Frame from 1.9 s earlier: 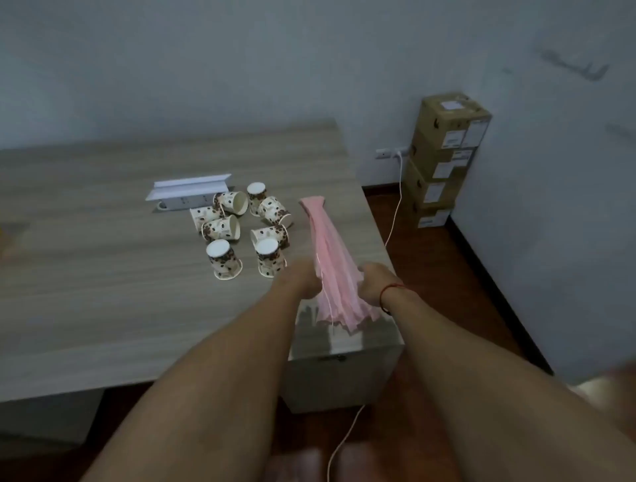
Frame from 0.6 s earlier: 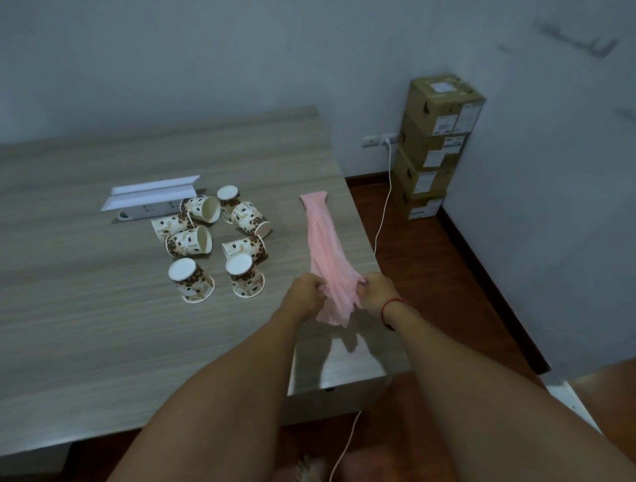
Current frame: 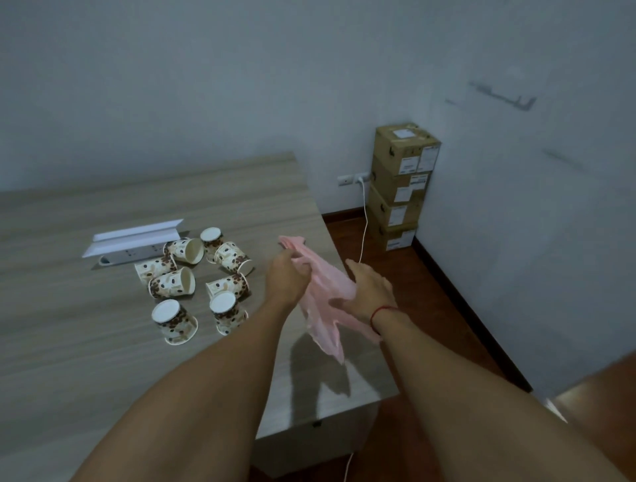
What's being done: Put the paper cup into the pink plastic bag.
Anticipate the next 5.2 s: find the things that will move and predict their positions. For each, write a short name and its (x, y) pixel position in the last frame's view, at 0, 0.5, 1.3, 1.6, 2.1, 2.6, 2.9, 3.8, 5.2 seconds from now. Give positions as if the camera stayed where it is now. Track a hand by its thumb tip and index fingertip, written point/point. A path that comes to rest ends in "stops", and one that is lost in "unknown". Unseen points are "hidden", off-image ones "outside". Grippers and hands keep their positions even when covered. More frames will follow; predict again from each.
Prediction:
pink plastic bag: (325, 298) (334, 297) (334, 272) (300, 251) (280, 264) (278, 283) (281, 290) (279, 289) (246, 307)
patterned paper cup: (229, 312) (229, 312) (229, 312) (229, 312) (229, 312) (229, 312) (229, 312) (258, 262) (248, 311)
patterned paper cup: (175, 322) (175, 322) (175, 322) (175, 322) (175, 322) (175, 322) (175, 322) (175, 322) (217, 283)
left hand: (303, 265)/(301, 258) (258, 286)/(256, 277) (288, 200)/(291, 210) (276, 235)/(270, 214) (248, 232)/(250, 235) (223, 266)/(224, 266) (230, 297)/(222, 291) (254, 252)/(243, 253) (203, 263)/(192, 262)
right hand: (332, 300)/(344, 270) (406, 283)/(397, 277) (340, 256)/(357, 236) (339, 217)/(342, 227) (309, 233)/(311, 243) (299, 243)/(309, 254) (306, 257)/(317, 265) (295, 250)/(298, 257) (266, 271)/(278, 277)

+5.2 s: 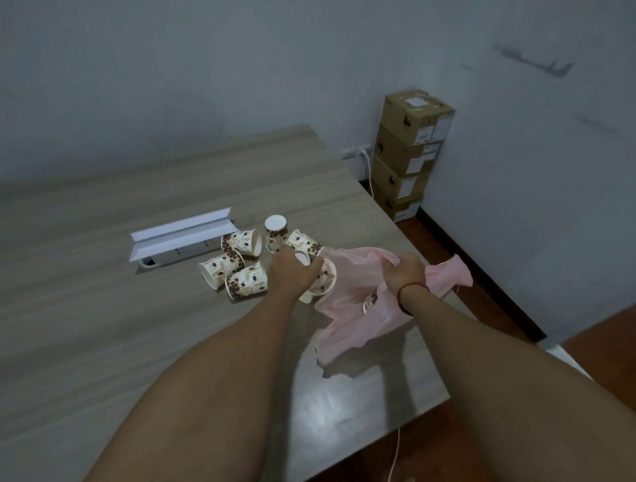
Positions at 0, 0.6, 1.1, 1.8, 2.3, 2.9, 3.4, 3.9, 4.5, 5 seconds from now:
pink plastic bag: (363, 298) (396, 282) (390, 285) (384, 288) (409, 290) (402, 281) (417, 227) (398, 245) (397, 259) (397, 255)
patterned paper cup: (316, 275) (390, 272) (368, 296) (364, 297) (375, 303) hidden hidden hidden hidden hidden
patterned paper cup: (323, 271) (323, 271) (317, 278) (311, 259) (393, 275) (374, 291) (390, 244) (382, 244) (384, 246) (384, 252)
patterned paper cup: (304, 244) (304, 244) (304, 244) (304, 244) (304, 244) (304, 244) (304, 244) (311, 246) (318, 253) (359, 251)
left hand: (321, 256)/(299, 256) (371, 247)/(373, 259) (316, 267)/(304, 263) (319, 267)/(290, 260) (392, 268)/(377, 272) (368, 275)/(374, 277) (332, 225)/(333, 235) (314, 236)/(311, 240) (320, 244)/(302, 243) (352, 224)/(353, 230)
right hand: (384, 259)/(390, 264) (421, 234)/(421, 242) (424, 240)/(422, 246) (411, 248)/(413, 253) (434, 242)/(433, 243) (426, 233)/(420, 237) (457, 160)/(454, 165) (410, 188)/(408, 195) (398, 212)/(396, 218) (395, 204)/(392, 209)

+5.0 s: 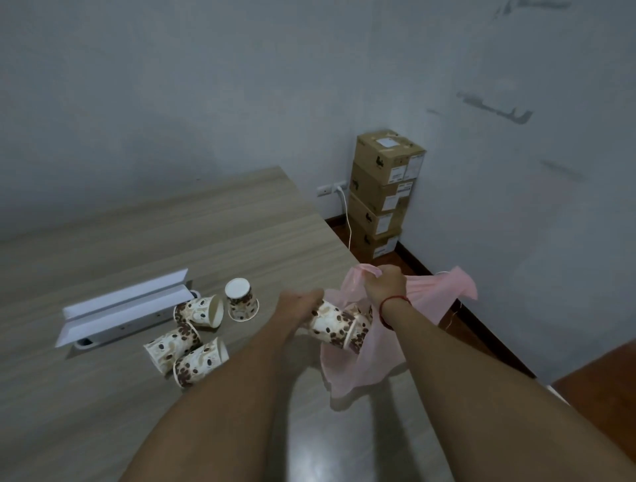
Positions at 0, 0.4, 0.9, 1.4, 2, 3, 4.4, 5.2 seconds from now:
pink plastic bag: (373, 333) (374, 322) (368, 340) (350, 323) (344, 324) (356, 335) (326, 347) (346, 334)
patterned paper cup: (331, 324) (371, 328) (354, 330) (332, 320) (328, 313) hidden hidden hidden
patterned paper cup: (240, 299) (240, 299) (240, 299) (240, 299) (251, 305) (344, 325) (314, 330) hidden
patterned paper cup: (201, 364) (201, 364) (201, 364) (201, 364) (201, 364) (201, 364) (250, 347) (329, 317)
left hand: (320, 297)/(321, 305) (374, 322)/(379, 326) (315, 331)/(319, 333) (261, 298)/(252, 290) (257, 294)/(250, 281) (343, 316)/(346, 328) (256, 335)/(245, 341) (340, 320)/(332, 327)
right hand: (367, 272)/(365, 278) (380, 280)/(372, 285) (370, 285)/(368, 287) (346, 263)/(347, 268) (341, 260)/(341, 268) (369, 284)/(368, 289) (328, 306)/(333, 307) (349, 283)/(344, 288)

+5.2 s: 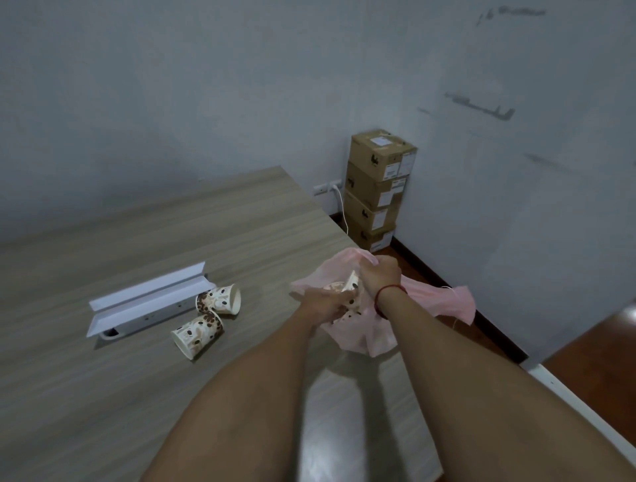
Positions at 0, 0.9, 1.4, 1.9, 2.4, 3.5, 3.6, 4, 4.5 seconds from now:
pink plastic bag: (366, 306) (352, 309) (324, 315) (336, 317) (362, 313) (347, 311) (344, 309) (336, 309) (337, 304)
patterned paper cup: (348, 293) (328, 302) (299, 302) (299, 305) hidden hidden hidden (309, 288) (310, 283)
patterned paper cup: (198, 334) (198, 334) (208, 330) (221, 350) (337, 293) (327, 298) (317, 296) (272, 278) (272, 278)
left hand: (359, 294)/(351, 303) (270, 302)/(259, 299) (210, 333)/(201, 321) (233, 344)/(203, 340) (339, 297)/(324, 295) (265, 291)/(258, 281) (257, 294)/(255, 280) (241, 303)/(244, 289) (219, 299)/(223, 291)
right hand: (366, 261)/(361, 266) (349, 266)/(349, 272) (313, 282)/(320, 285) (317, 286)/(320, 294) (367, 262)/(364, 265) (344, 259)/(345, 261) (340, 257)/(343, 259) (338, 256)/(340, 260) (336, 256)/(332, 260)

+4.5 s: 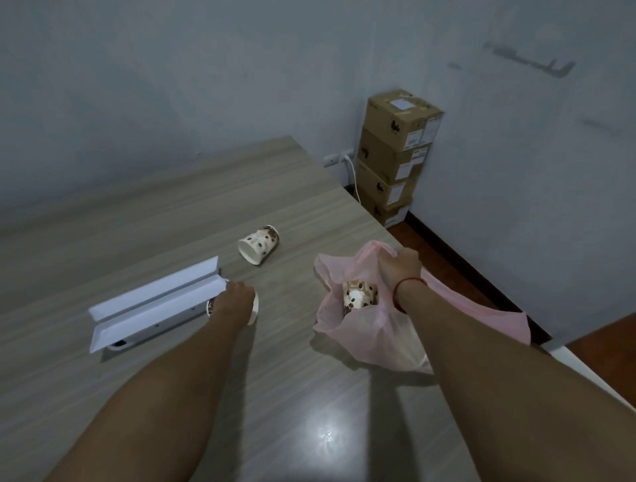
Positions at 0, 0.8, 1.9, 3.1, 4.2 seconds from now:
pink plastic bag: (386, 314) (395, 312) (287, 196) (316, 155) (366, 348)
patterned paper cup: (258, 244) (258, 244) (260, 160) (267, 115) (326, 273)
patterned paper cup: (233, 305) (375, 289) hidden hidden hidden
left hand: (239, 303)/(243, 291) (384, 292)/(380, 287) (257, 136)/(239, 133) (299, 126)/(238, 98) (342, 289)/(353, 291)
right hand: (383, 256)/(378, 260) (397, 241)/(393, 243) (290, 130)/(295, 136) (322, 77)/(335, 89) (359, 228)/(369, 223)

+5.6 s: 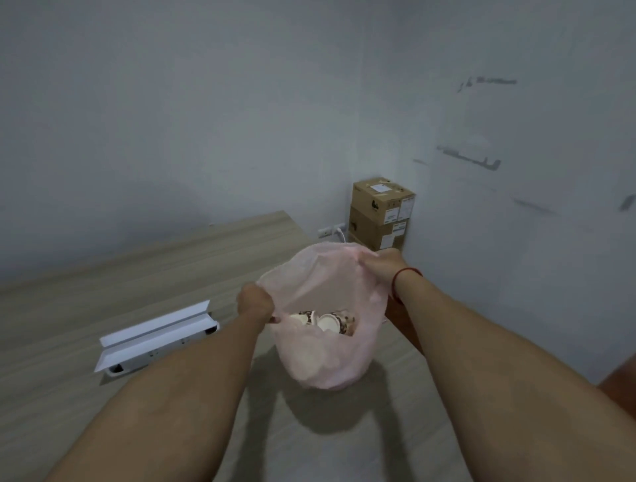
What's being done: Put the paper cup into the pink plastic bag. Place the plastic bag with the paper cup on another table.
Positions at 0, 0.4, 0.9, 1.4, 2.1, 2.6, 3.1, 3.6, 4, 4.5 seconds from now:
pink plastic bag: (326, 318) (323, 294) (371, 296) (537, 347) hidden hidden hidden hidden hidden hidden
left hand: (263, 295)/(266, 298) (257, 263)/(254, 257) (310, 229)/(302, 230) (526, 248)/(513, 261) unknown
right hand: (356, 253)/(361, 265) (381, 243)/(391, 246) (451, 247)/(460, 250) outside unknown

